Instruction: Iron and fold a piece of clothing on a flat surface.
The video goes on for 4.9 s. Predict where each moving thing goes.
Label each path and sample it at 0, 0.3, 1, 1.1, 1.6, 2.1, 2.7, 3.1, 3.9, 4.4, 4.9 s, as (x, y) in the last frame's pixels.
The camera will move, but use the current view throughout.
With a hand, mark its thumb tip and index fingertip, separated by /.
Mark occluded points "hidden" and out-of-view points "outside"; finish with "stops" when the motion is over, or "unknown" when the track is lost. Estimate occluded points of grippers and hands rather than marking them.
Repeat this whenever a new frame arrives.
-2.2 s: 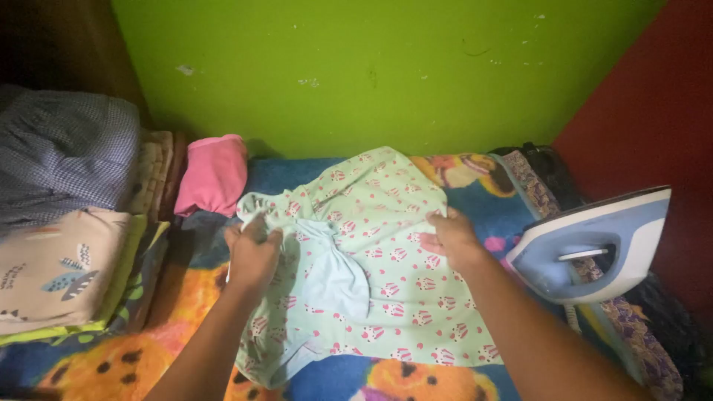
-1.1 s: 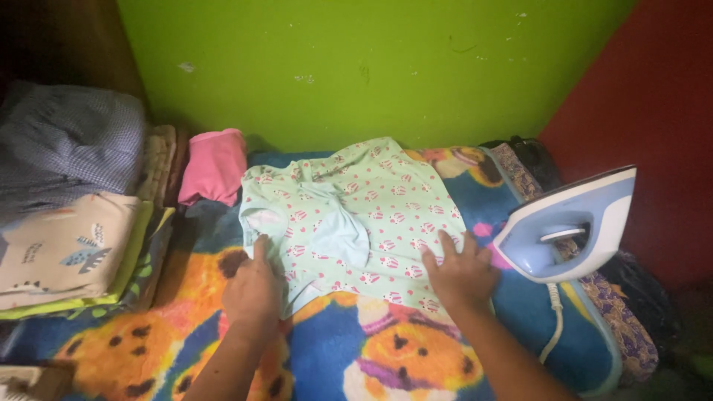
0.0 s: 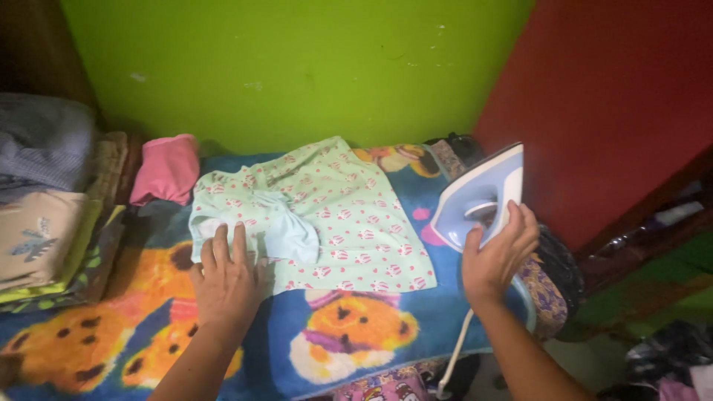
mint green patterned child's dress: (312, 223) (312, 223) (312, 223) (312, 223) (298, 229) (295, 219) (297, 218) (286, 211) (292, 208) (296, 219) (299, 227)
blue and white clothes iron: (479, 203) (473, 203) (388, 195) (371, 206) (350, 206) (357, 262) (359, 253) (309, 258) (320, 258) (367, 256) (381, 237)
left hand: (263, 265)/(238, 225) (276, 265)/(251, 228) (258, 268)/(230, 232) (253, 270)/(223, 232) (238, 277)/(205, 270) (227, 275)/(223, 269) (229, 285)/(228, 258) (225, 289)/(204, 250) (223, 272)/(212, 287) (228, 275)/(208, 270) (223, 279)/(201, 269)
right hand: (479, 227)/(515, 201) (477, 213)/(500, 209) (394, 190)/(404, 164) (377, 201)/(387, 184) (364, 211)/(381, 201) (368, 247)/(367, 228) (372, 237)/(372, 226) (323, 240)/(322, 228) (338, 238)/(331, 225) (382, 240)/(381, 226) (395, 226)/(394, 213)

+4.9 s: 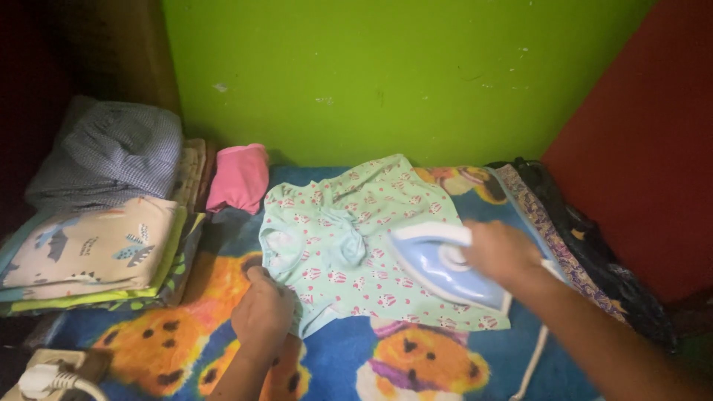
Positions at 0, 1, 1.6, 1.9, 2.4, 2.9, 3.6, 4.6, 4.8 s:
mint green patterned child's dress: (362, 245) (370, 249) (370, 249) (370, 249) (370, 249) (372, 248) (370, 252) (371, 276) (366, 273)
blue and white clothes iron: (449, 265) (467, 241) (491, 189) (508, 208) (507, 205) (507, 205) (507, 205) (507, 205) (502, 203)
left hand: (283, 289)/(264, 276) (288, 286)/(285, 254) (275, 299)/(285, 265) (266, 303)/(282, 273) (268, 310)/(286, 272) (270, 303)/(275, 280) (257, 314)/(257, 290) (261, 266)/(245, 247) (267, 254)/(250, 238)
right hand: (462, 253)/(461, 239) (466, 215)/(475, 236) (500, 217)/(515, 191) (495, 241)/(526, 221) (480, 280)/(465, 270) (483, 287)/(468, 280) (474, 289)/(469, 295) (493, 238)/(541, 231) (498, 237)/(523, 227)

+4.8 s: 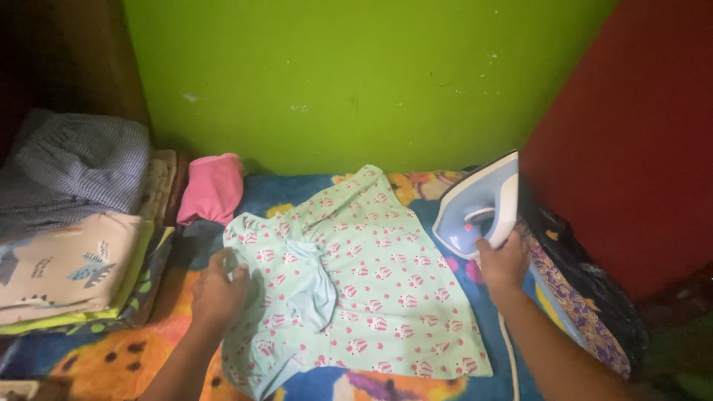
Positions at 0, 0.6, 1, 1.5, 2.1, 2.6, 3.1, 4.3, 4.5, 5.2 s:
blue and white clothes iron: (479, 209) (376, 253) (401, 230) (367, 224) (359, 229) (366, 242) (337, 227) (416, 229) (412, 232) (425, 219)
left hand: (244, 269)/(227, 253) (248, 253)/(237, 265) (237, 254)/(234, 257) (242, 256)/(241, 257) (253, 254)/(254, 258) (242, 240)/(233, 244) (244, 262)/(239, 270) (252, 283)/(242, 252) (254, 270)/(246, 244) (250, 275)/(245, 248)
right hand: (477, 243)/(502, 232) (380, 236)/(379, 219) (398, 208)/(413, 196) (365, 206)/(374, 194) (353, 212)/(361, 200) (362, 229)/(364, 212) (325, 206)/(333, 206) (406, 207)/(416, 202) (398, 211)/(406, 206) (415, 189)/(431, 189)

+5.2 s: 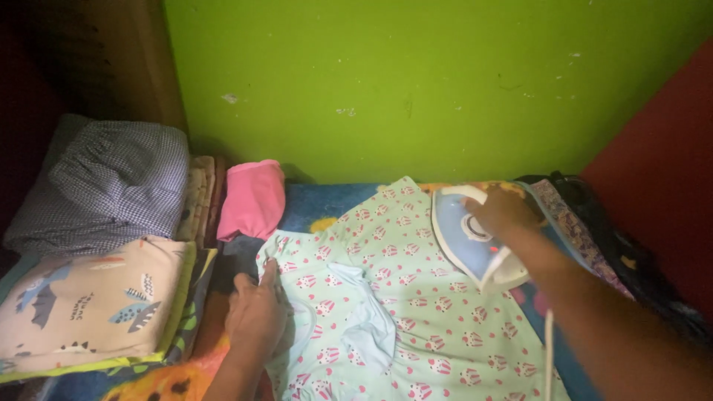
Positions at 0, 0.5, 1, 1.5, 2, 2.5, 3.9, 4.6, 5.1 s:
mint green patterned child's dress: (396, 310) (396, 310) (396, 310) (396, 310) (396, 310) (391, 316) (381, 267) (374, 274) (373, 290)
blue and white clothes iron: (474, 234) (411, 279) (507, 331) (492, 337) (555, 287) (567, 242) stops
left hand: (280, 293)/(273, 262) (269, 305)/(267, 275) (291, 323)/(279, 290) (304, 335)/(283, 299) (289, 333)/(276, 308) (262, 340)/(261, 314) (256, 337)/(252, 329) (253, 315)/(248, 313) (251, 341)/(232, 331)
right hand: (465, 200)/(480, 200) (396, 238)/(415, 231) (478, 276)/(488, 275) (463, 281)/(480, 271) (544, 256)/(549, 244) (540, 263)/(563, 243) (499, 279)/(483, 279) (485, 264)/(490, 260) (484, 280)/(491, 279)

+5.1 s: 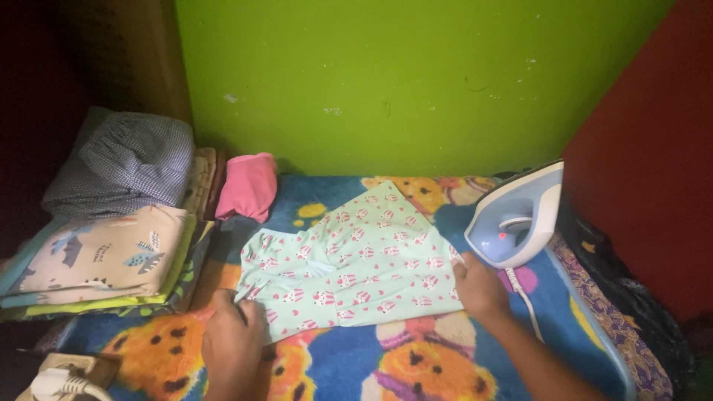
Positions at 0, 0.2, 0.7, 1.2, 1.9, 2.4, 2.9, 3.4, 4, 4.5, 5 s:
blue and white clothes iron: (518, 217) (518, 217) (518, 217) (518, 217) (518, 217) (518, 217) (518, 217) (518, 217) (459, 231) (413, 269) (451, 262)
left hand: (247, 301)/(231, 295) (248, 295)/(233, 299) (255, 295)/(237, 302) (264, 281)/(232, 288) (272, 254)/(259, 254) (269, 273)/(256, 271) (266, 279)/(254, 278) (269, 275)/(236, 275) (270, 291)/(235, 267) (263, 310)/(277, 273) (270, 309)/(275, 277)
right hand: (456, 262)/(463, 263) (459, 261)/(466, 263) (451, 273)/(461, 271) (408, 240)/(426, 218) (422, 225)/(434, 201) (420, 245)/(417, 237) (419, 275)/(428, 249) (493, 257)/(521, 255) (466, 223)/(473, 209) (411, 246)/(410, 216) (452, 242)/(452, 209)

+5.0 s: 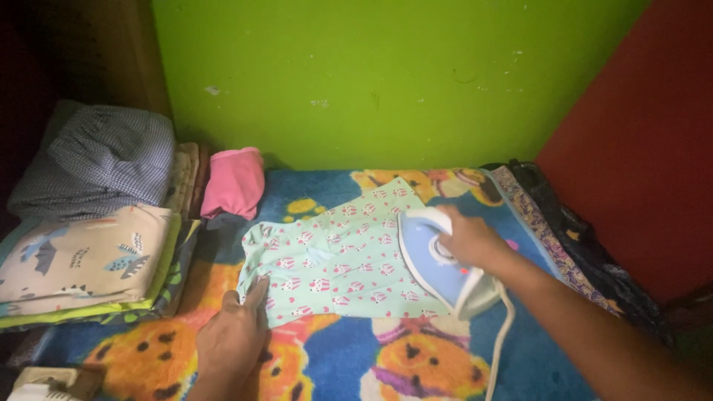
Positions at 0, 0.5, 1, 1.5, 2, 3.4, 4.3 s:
mint green patterned child's dress: (345, 256) (345, 256) (345, 256) (345, 256) (345, 256) (341, 239) (350, 237)
blue and white clothes iron: (442, 260) (454, 309) (398, 280) (379, 271) (381, 266) (333, 291) (343, 292)
left hand: (260, 313)/(264, 280) (262, 311)/(264, 280) (256, 304)/(259, 277) (253, 300)/(256, 276) (251, 303)/(250, 278) (246, 298)/(237, 306) (240, 309)/(233, 308)
right hand: (442, 239)/(441, 206) (446, 294)/(434, 257) (398, 261)/(390, 225) (373, 248)/(371, 220) (389, 248)/(385, 216) (325, 279)/(330, 256) (335, 270)/(350, 246)

